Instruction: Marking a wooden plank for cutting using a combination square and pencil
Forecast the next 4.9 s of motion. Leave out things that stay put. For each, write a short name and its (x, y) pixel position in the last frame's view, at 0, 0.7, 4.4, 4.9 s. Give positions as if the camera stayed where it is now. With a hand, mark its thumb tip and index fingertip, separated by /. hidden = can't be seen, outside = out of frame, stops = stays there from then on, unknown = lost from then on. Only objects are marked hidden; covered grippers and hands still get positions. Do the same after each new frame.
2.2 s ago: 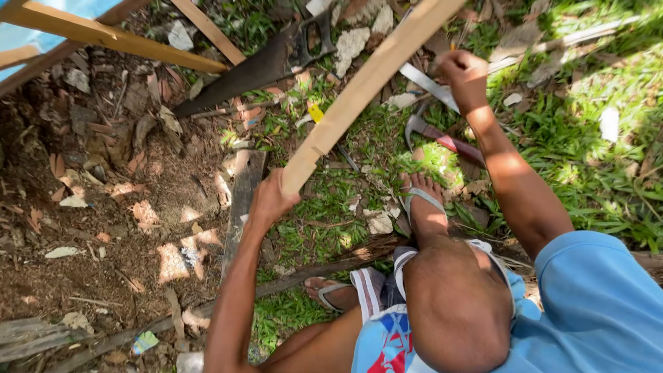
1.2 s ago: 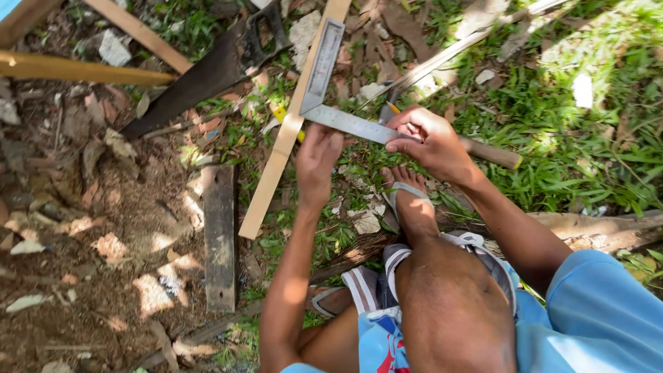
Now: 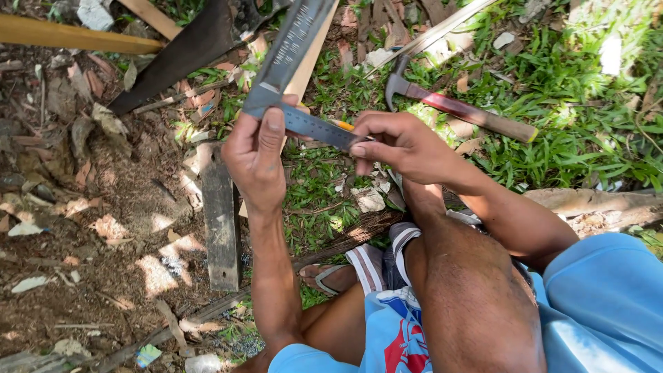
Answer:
metal try square: (298, 120) (268, 112) hidden hidden
yellow pencil: (345, 125) (351, 63) hidden hidden
left hand: (271, 116)/(288, 104) (228, 127)/(241, 103) unknown
right hand: (356, 150)/(351, 157) (355, 95)/(347, 103) unknown

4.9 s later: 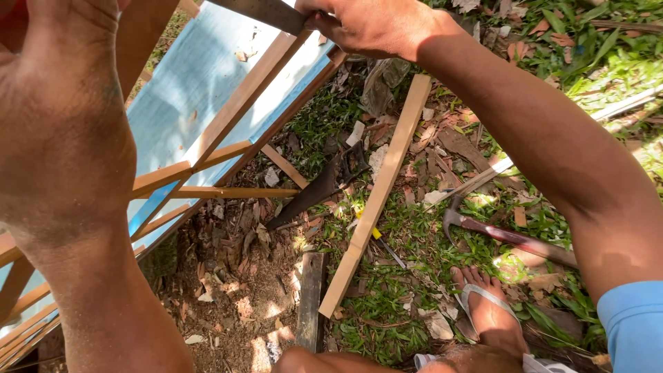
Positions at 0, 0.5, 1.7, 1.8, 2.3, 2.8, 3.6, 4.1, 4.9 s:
metal try square: (254, 8) outside outside outside outside outside outside outside outside

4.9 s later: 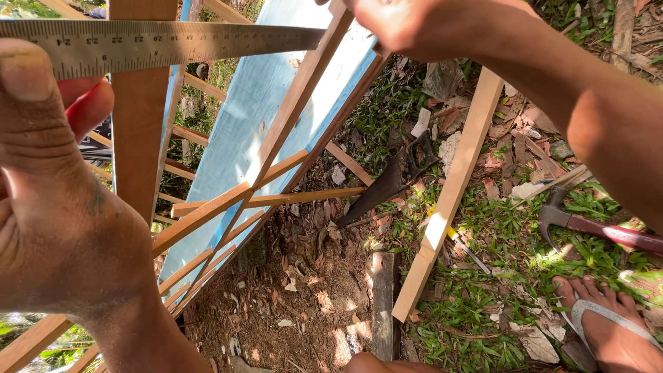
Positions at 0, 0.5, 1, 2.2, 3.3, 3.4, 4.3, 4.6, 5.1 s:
metal try square: (129, 46) (109, 42) (113, 31) (107, 31) (113, 31) (107, 30) (72, 22) (71, 21) (78, 24)
yellow pencil: hidden outside outside (257, 11) (256, 28) (254, 20) (215, 13) (211, 19) (214, 23)
left hand: outside/(31, 100) outside/(32, 69) (11, 36)/(29, 53) (9, 27)/(51, 67) (7, 32)/(51, 63) (13, 28)/(46, 56) (15, 8)/(14, 57) (15, 11)/(16, 60) (23, 13)/(27, 54)

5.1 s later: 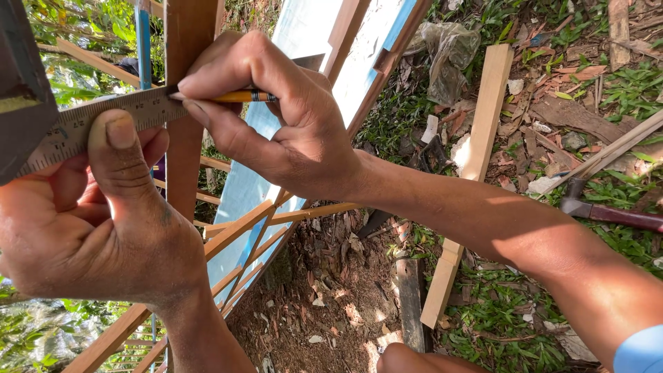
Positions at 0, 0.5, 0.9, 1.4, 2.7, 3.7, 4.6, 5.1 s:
light notched wooden plank: (474, 172) (474, 172) (474, 172) (474, 172) (474, 172) (448, 212) (500, 269) (500, 269)
metal try square: (135, 108) (136, 113) (250, 263) (392, 288) (433, 270) (494, 176) (488, 286) (481, 283)
yellow pencil: (230, 96) (278, 64) hidden hidden hidden hidden hidden hidden
left hand: (103, 110)/(101, 133) (99, 120)/(101, 133) (245, 276)/(243, 260) (395, 311)/(369, 284) (440, 306)/(429, 303) (485, 247)/(446, 236) (435, 341)/(432, 338) (438, 315)/(447, 315)
right hand: (199, 110)/(194, 91) (241, 79)/(241, 55) (358, 205)/(340, 195) (431, 250)/(424, 250) (436, 292)/(444, 300) (536, 186)/(528, 179) (519, 281)/(517, 280) (519, 271)/(521, 271)

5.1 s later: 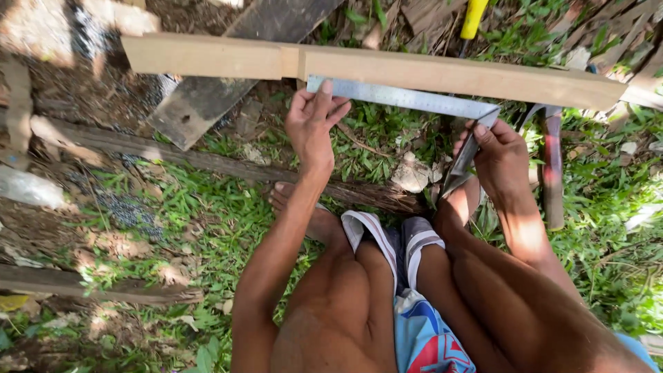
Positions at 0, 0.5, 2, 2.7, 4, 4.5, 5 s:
metal try square: (430, 103) (424, 98) (428, 98) (450, 76) (430, 78) (413, 83) (414, 83)
yellow pencil: hidden hidden (485, 127) (511, 114) (533, 116) (459, 77) (466, 79)
left hand: (326, 88)/(324, 91) (321, 89)/(320, 91) (322, 87)/(315, 96) (333, 81)/(297, 63) (328, 75)/(308, 64) (327, 82)/(306, 71) (328, 84)/(309, 71)
right hand: (477, 126)/(470, 123) (467, 122)/(463, 117) (475, 116)/(478, 108) (494, 90)/(498, 86) (518, 98)/(541, 94) (441, 92)/(458, 76) (445, 86)/(457, 74)

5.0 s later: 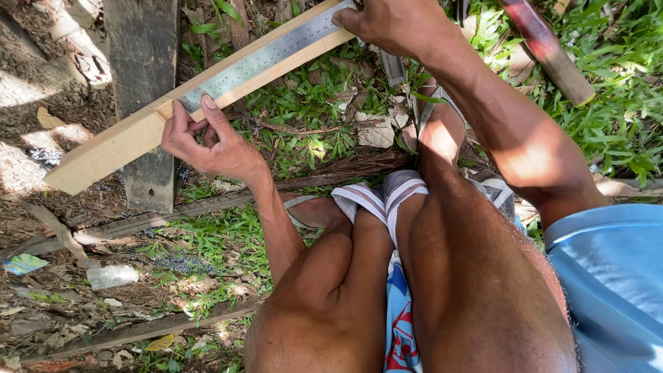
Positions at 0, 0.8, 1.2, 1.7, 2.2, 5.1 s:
metal try square: (295, 41) (295, 43) (296, 42) (295, 48) (292, 52) (321, 50)
left hand: (204, 102)/(179, 102) (215, 104)/(184, 112) (215, 107)/(186, 113) (217, 108)/(186, 114) (209, 119)/(189, 126) (302, 66)/(294, 48)
right hand: (338, 18)/outside (343, 23)/(337, 4) (346, 19)/(346, 5) (345, 21)/(360, 16) (344, 22)/(360, 21) (352, 47)/(342, 33)

